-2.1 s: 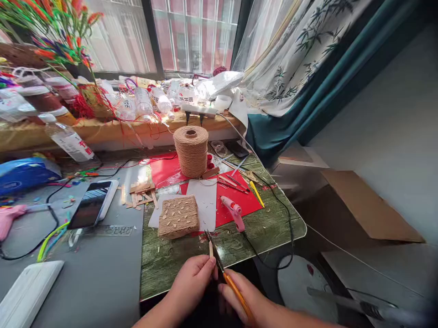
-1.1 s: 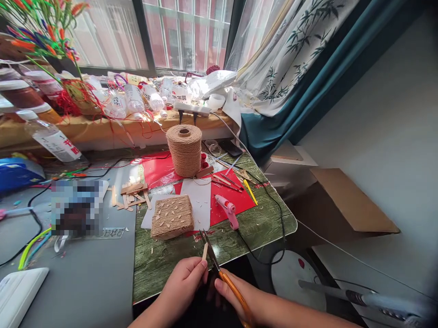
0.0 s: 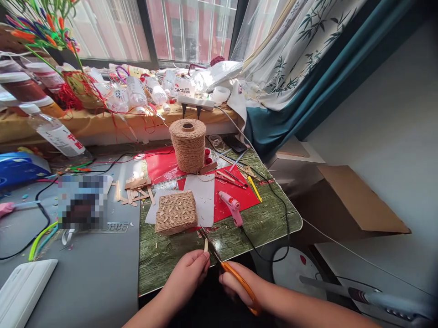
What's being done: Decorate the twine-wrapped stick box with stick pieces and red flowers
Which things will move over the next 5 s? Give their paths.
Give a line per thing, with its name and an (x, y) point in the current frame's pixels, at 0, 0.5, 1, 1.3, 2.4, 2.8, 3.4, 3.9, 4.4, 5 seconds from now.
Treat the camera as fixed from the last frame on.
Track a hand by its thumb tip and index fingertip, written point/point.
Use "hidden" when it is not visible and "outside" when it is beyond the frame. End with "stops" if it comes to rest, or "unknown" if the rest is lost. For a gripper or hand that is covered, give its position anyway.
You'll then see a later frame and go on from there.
wooden craft stick: (206, 246) (206, 247) (205, 247) (206, 248) (199, 251) (198, 252) (196, 247) stops
left hand: (212, 250)/(205, 269) (212, 253)/(206, 270) (212, 252)/(207, 267) (211, 254)/(207, 268) (196, 257)/(191, 276) (195, 259)/(187, 271) (194, 246)/(189, 263) stops
right hand: (220, 283)/(224, 284) (224, 287)/(227, 286) (224, 287)/(226, 289) (224, 288)/(225, 288) (220, 292)/(224, 291) (218, 288)/(226, 293) (215, 287)/(225, 289) (221, 281)/(220, 293) (219, 284)/(219, 293) (218, 286)/(218, 293)

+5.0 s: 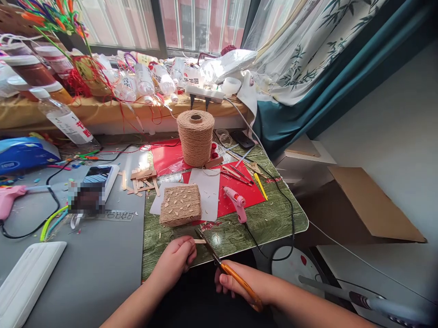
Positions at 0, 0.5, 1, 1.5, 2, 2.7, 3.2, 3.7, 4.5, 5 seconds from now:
right hand: (220, 279)/(219, 286) (216, 275)/(222, 283) (217, 280)/(220, 282) (216, 280)/(224, 284) (218, 280)/(223, 285) (227, 284)/(226, 284) (226, 286)/(226, 282) (224, 285)/(226, 281) (226, 285)/(226, 280) (223, 290)/(223, 285)

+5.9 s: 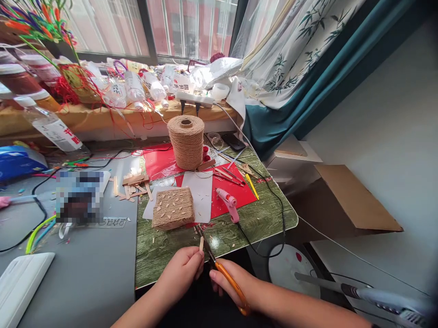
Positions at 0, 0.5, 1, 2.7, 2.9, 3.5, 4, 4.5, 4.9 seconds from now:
wooden craft stick: (201, 244) (201, 242) (199, 242) (197, 245) (195, 245) (191, 248) (192, 248) (189, 244) (188, 242)
left hand: (204, 250)/(199, 270) (204, 247)/(199, 267) (202, 248)/(199, 270) (201, 252)/(199, 267) (201, 252)/(198, 267) (193, 253)/(185, 275) (191, 253)/(184, 270) (187, 243)/(181, 260) (186, 241)/(183, 256)
right hand: (209, 273)/(211, 281) (210, 272)/(210, 283) (210, 275)/(210, 284) (206, 282)/(208, 283) stops

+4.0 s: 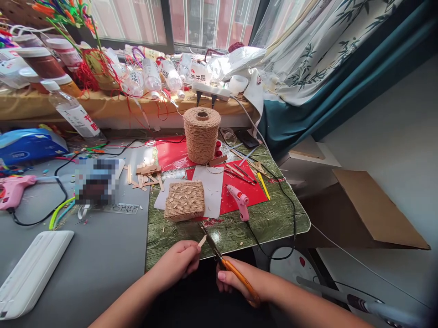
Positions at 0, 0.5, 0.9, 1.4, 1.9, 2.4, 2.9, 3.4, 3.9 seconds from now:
left hand: (201, 247)/(194, 262) (198, 236)/(191, 252) (196, 234)/(192, 249) (197, 235)/(192, 247) (196, 237)/(191, 247) (196, 237)/(192, 246) stops

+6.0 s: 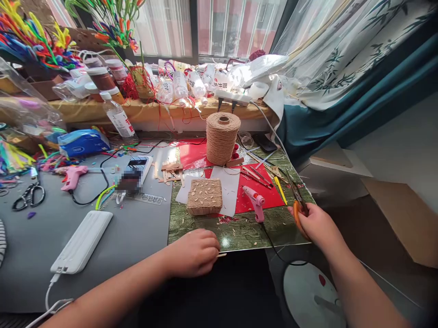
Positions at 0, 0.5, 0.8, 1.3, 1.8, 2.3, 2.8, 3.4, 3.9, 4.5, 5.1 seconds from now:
orange-handled scissors: (299, 204) (296, 205) (288, 204) (290, 201) stops
wooden craft stick: (221, 255) (227, 259) (227, 271) (162, 195) (156, 192) stops
pink glue gun with red label: (256, 200) (256, 200) (256, 200) (256, 200) (256, 200) (256, 200) (267, 198) (274, 197) (278, 206) (259, 221) (250, 226)
left hand: (217, 257)/(217, 263) (221, 260)/(216, 267) (220, 274)/(215, 276) (161, 204)/(164, 205) (153, 196)/(154, 190) (158, 199)/(159, 195) (239, 238)/(246, 233) (252, 212)/(252, 213) (220, 225)/(222, 223) (220, 224)/(223, 220) (221, 223)/(219, 221)
right hand: (288, 210)/(295, 214) (288, 211)/(292, 214) (284, 212)/(292, 215) (287, 208)/(296, 210) (285, 209)/(296, 214) (267, 210)/(270, 203) (266, 207)/(265, 201) (273, 205)/(272, 200) (271, 209)/(266, 206) (257, 231)/(250, 224) (251, 237)/(243, 231)

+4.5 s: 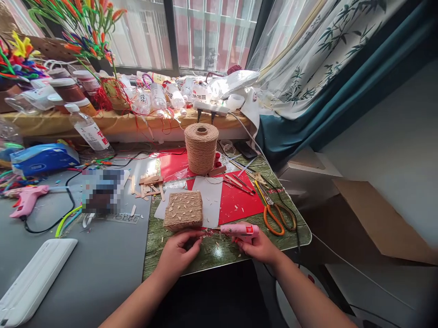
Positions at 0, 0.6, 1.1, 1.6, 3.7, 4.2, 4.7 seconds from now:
pink glue gun with red label: (242, 231) (233, 238) (232, 240) (232, 241) (231, 239) (232, 238) (234, 237)
left hand: (201, 239)/(204, 235) (201, 239)/(201, 236) (201, 240)/(198, 241) (201, 240)/(197, 241) (200, 238)/(192, 244) stops
right hand: (237, 244)/(232, 236) (233, 251)/(224, 245) (234, 254)/(231, 252) (228, 253)/(227, 251) (232, 251)/(219, 246) unknown

